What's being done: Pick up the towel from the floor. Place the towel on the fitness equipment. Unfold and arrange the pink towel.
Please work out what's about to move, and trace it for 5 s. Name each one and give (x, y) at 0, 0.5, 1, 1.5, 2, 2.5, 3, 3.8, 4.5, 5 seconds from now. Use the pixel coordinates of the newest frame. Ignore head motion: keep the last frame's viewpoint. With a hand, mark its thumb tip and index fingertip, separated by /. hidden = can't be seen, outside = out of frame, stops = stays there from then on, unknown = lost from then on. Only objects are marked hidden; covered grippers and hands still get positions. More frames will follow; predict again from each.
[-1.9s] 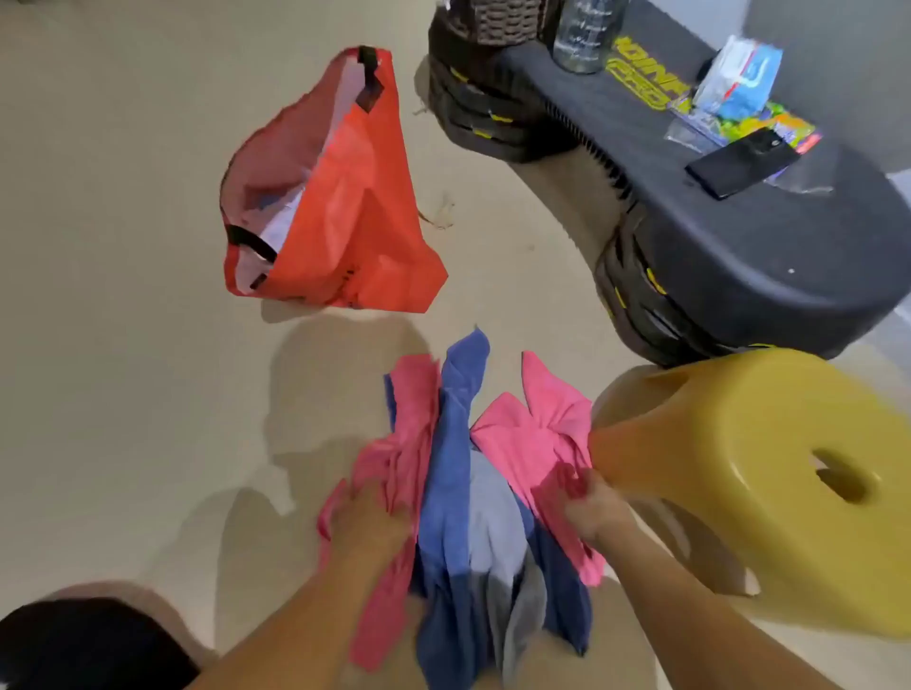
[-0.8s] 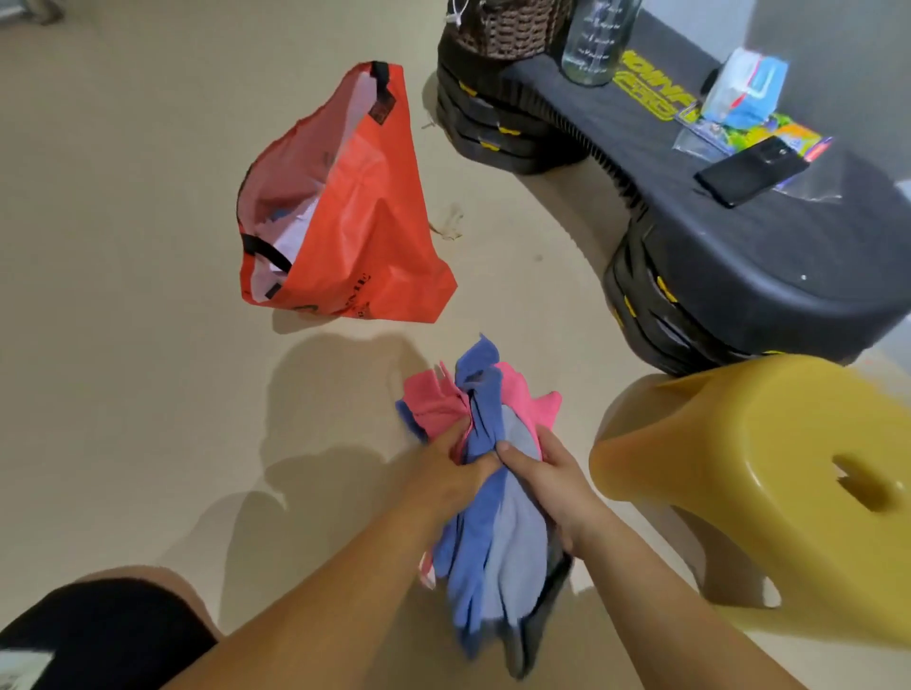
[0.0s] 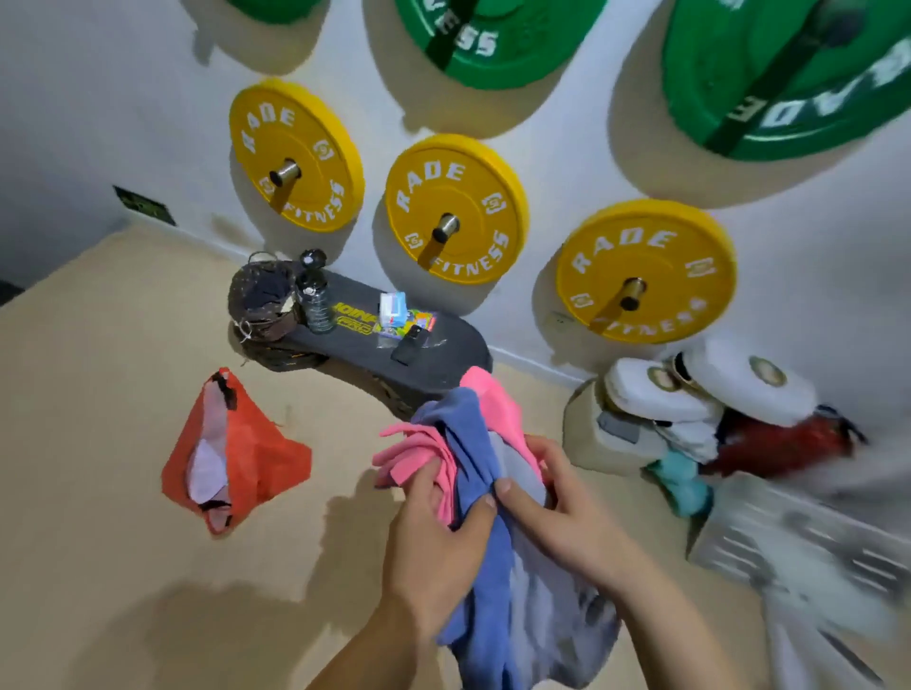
bright pink towel: (498, 410) hidden hidden hidden outside outside outside outside outside hidden
grey towel: (552, 598) outside hidden hidden outside outside outside outside outside outside
second blue towel: (477, 534) outside hidden hidden outside outside outside outside stops
darker pink towel: (416, 458) outside hidden outside outside outside outside stops
left hand: (486, 496)/(467, 460) outside unknown

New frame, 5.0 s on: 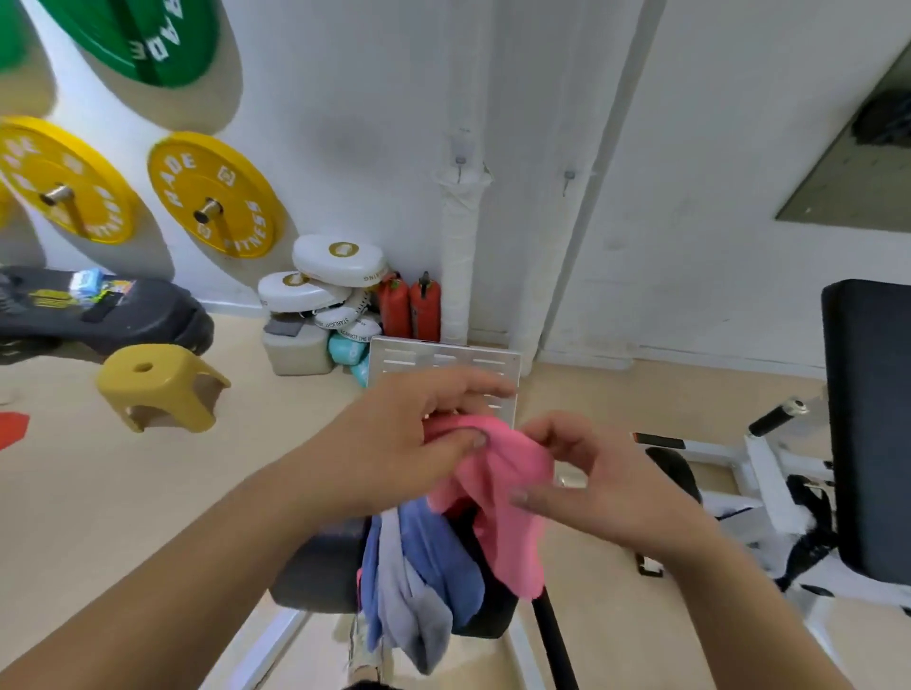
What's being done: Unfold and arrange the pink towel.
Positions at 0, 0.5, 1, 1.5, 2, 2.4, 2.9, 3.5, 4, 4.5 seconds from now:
bright pink towel: (498, 491) (419, 488) outside (101, 433) (177, 454) (183, 513) (227, 415) (214, 532) (193, 569) (202, 586)
left hand: (477, 434)/(519, 385) (275, 448)/(225, 451) (24, 197)/(6, 164) outside/(9, 477) (71, 400)/(73, 435) (163, 414)/(176, 431) (97, 388)/(114, 404) (214, 438)/(240, 432) (196, 461)/(216, 443) (218, 463)/(232, 454)
right hand: (509, 494)/(509, 459) (481, 324)/(502, 328) outside (236, 147)/(244, 190) (319, 336)/(307, 344) (217, 375)/(217, 390) (350, 308)/(356, 331) (246, 425)/(235, 423) (225, 453)/(211, 458) (257, 479)/(202, 471)

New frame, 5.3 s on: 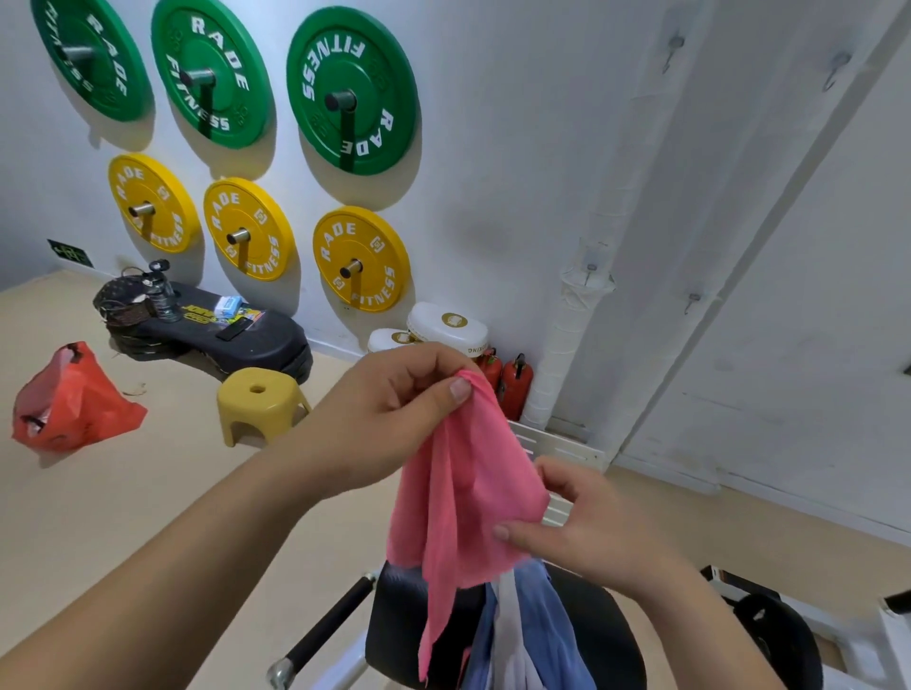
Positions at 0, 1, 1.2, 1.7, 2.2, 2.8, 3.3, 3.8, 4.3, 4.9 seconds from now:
bright pink towel: (463, 491) (509, 487) (518, 504) (570, 553) (552, 498) (620, 568) (766, 646) (684, 566) (540, 510) (443, 444)
left hand: (462, 383)/(484, 389) (406, 380)/(426, 381) (412, 413)/(431, 414) (435, 408)/(456, 414) (425, 417)/(446, 423) (617, 535)/(647, 535) (747, 577)/(775, 557) (692, 517)/(706, 524) (490, 449)/(503, 447) (476, 380)/(483, 377)
right hand: (498, 529)/(518, 508) (639, 485)/(613, 477) (657, 478)/(631, 472) (714, 435)/(697, 444) (694, 451)/(675, 463) (628, 536)/(615, 533) (760, 566)/(734, 595) (715, 551)/(678, 501) (575, 469)/(567, 467) (459, 396)/(470, 388)

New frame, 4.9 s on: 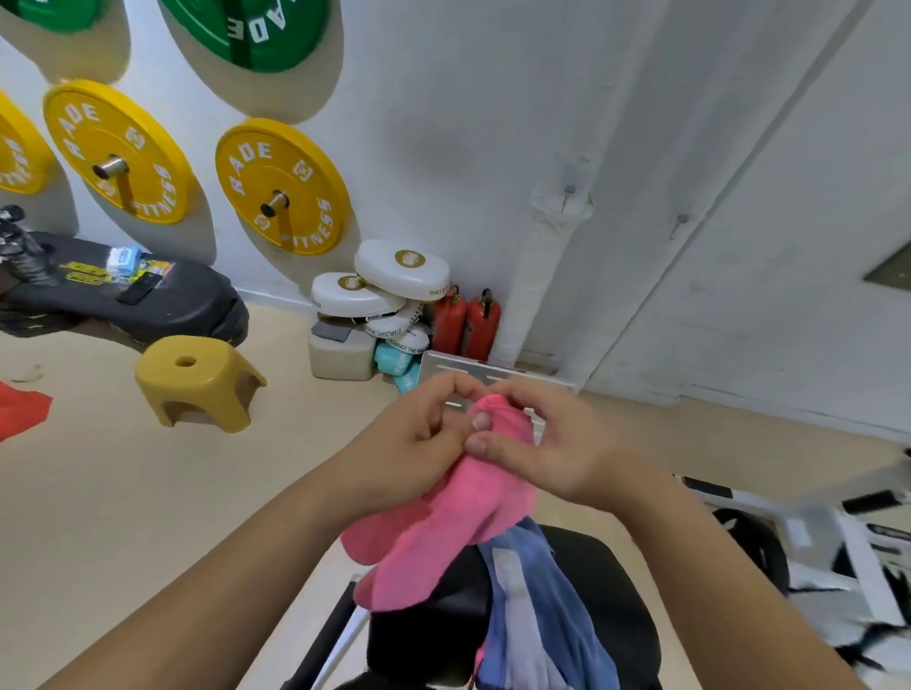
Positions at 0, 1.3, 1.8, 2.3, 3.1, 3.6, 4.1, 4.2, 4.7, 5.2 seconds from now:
bright pink towel: (453, 512) (463, 498) (454, 527) (489, 530) (493, 505) (480, 488) (487, 489) (467, 496) (524, 504) (467, 543)
left hand: (487, 411)/(496, 404) (355, 462)/(363, 462) (360, 479)/(372, 484) (378, 551)/(383, 518) (416, 550)/(424, 541) (422, 574)/(431, 564) (422, 561)/(435, 554) (425, 551)/(433, 543) (462, 565)/(461, 544) (407, 493)/(413, 511)
right hand: (465, 437)/(477, 417) (578, 431)/(570, 452) (555, 457)/(541, 483) (605, 450)/(588, 468) (537, 420)/(525, 437) (522, 415)/(516, 437) (512, 411)/(511, 437) (503, 416)/(507, 445) (557, 400)/(553, 424) (543, 468)/(540, 489)

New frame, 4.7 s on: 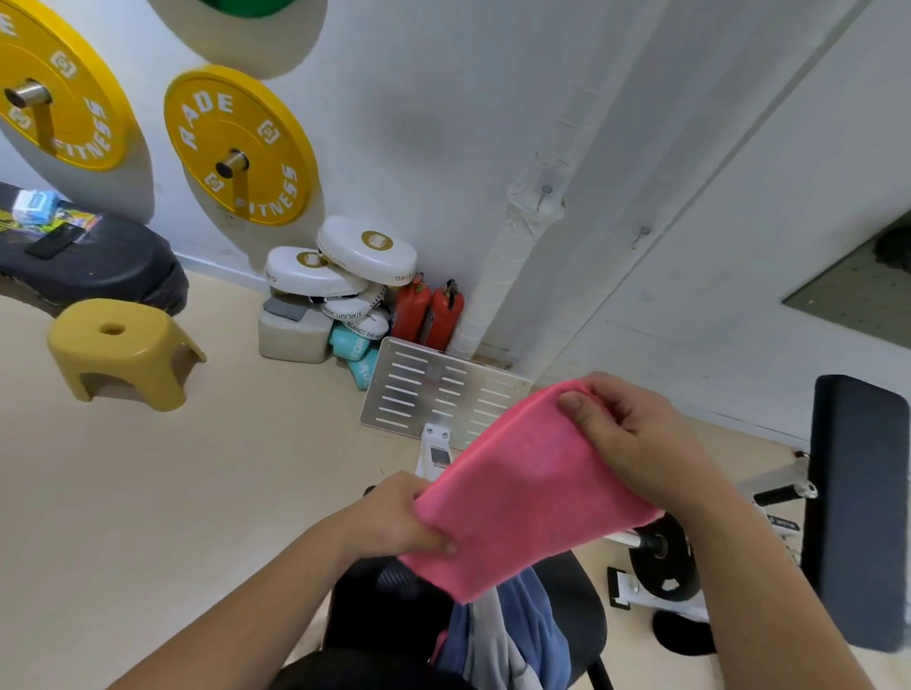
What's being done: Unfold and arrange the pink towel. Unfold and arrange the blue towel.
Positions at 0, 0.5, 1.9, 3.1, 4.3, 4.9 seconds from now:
bright pink towel: (524, 491) (458, 530) (398, 585) (397, 565) (402, 574) (402, 574)
blue towel: (535, 626) (535, 626) (535, 626) (535, 626) (547, 624) (597, 589)
grey towel: (492, 643) (492, 643) (492, 643) (492, 643) (500, 579) (499, 663)
left hand: (447, 551)/(444, 531) (392, 479)/(398, 498) (379, 550)/(379, 551) (369, 586)/(386, 544) (479, 592)/(483, 599) (605, 564)/(574, 570)
right hand: (565, 391)/(560, 415) (532, 457)/(526, 477) (432, 539)/(429, 563) (408, 596)/(411, 535) (599, 570)/(587, 577) (683, 598)/(668, 598)

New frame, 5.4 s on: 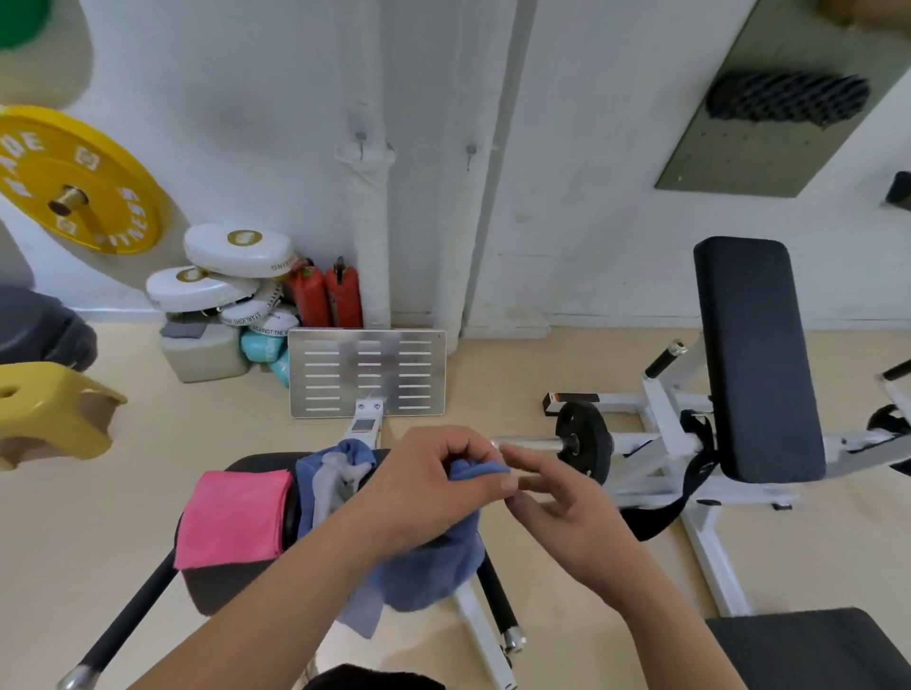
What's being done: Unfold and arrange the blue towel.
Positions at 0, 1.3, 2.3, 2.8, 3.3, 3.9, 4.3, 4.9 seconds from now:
blue towel: (434, 555) (562, 581) (536, 599) (557, 607) (483, 529) (534, 592) (491, 623) (531, 670)
left hand: (511, 479)/(505, 474) (513, 501)/(494, 493) (539, 481)/(563, 468) (507, 497)/(523, 483) (362, 416)/(381, 408) (483, 487)/(497, 490) (486, 512)/(503, 512) (506, 558)/(523, 534)
right hand: (506, 497)/(497, 459) (630, 451)/(660, 470) (540, 457)/(541, 475) (502, 493)/(506, 514) (575, 499)/(593, 518) (533, 473)/(531, 484) (517, 516)/(509, 517) (513, 551)/(490, 556)

